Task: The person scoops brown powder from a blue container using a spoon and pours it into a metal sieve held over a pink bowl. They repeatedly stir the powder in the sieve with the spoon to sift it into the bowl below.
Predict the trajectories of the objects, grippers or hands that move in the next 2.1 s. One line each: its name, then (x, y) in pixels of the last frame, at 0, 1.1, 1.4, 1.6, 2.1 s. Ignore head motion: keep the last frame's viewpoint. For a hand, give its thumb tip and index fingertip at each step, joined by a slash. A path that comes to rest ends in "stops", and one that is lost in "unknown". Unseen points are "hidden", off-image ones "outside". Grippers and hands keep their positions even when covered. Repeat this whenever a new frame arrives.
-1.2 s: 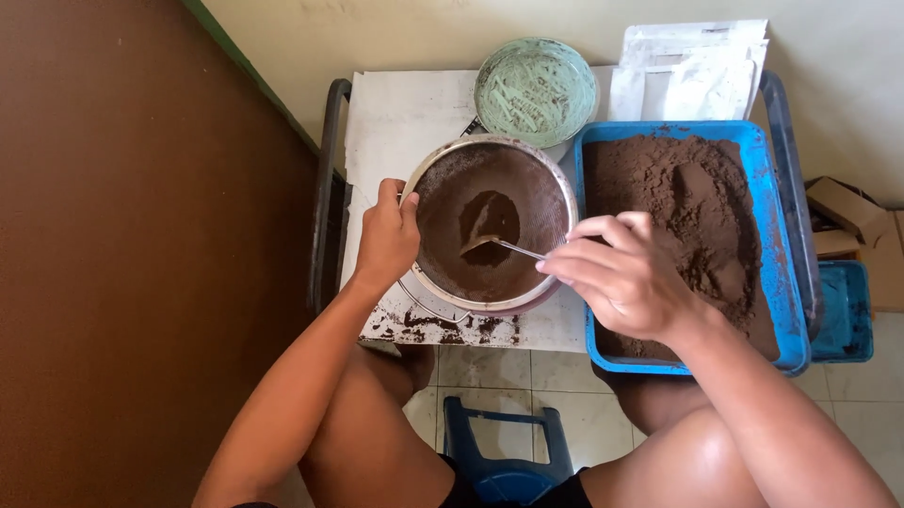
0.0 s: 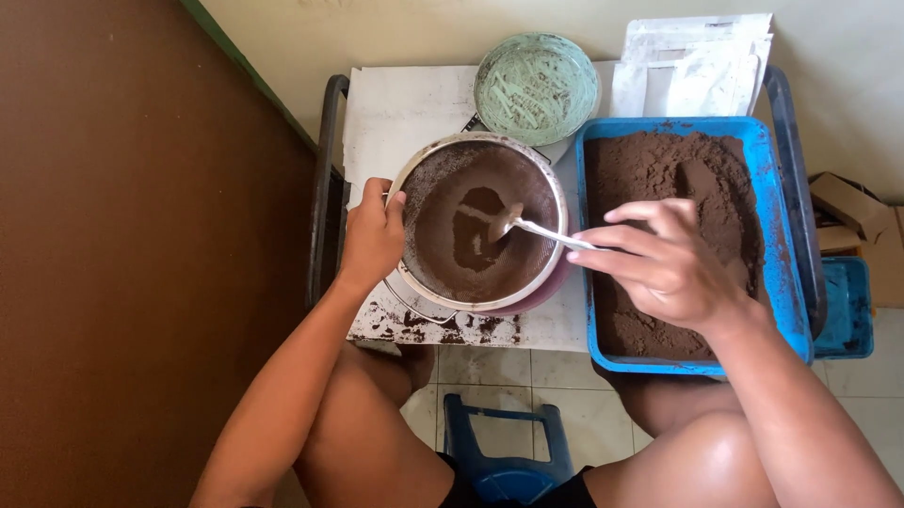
metal spoon: (540, 231) (533, 199) (509, 258) (517, 253) (531, 255)
right hand: (600, 250)/(573, 260) (567, 230)/(548, 232) (556, 282)/(537, 292) (574, 289)/(551, 294) (577, 285)/(565, 290)

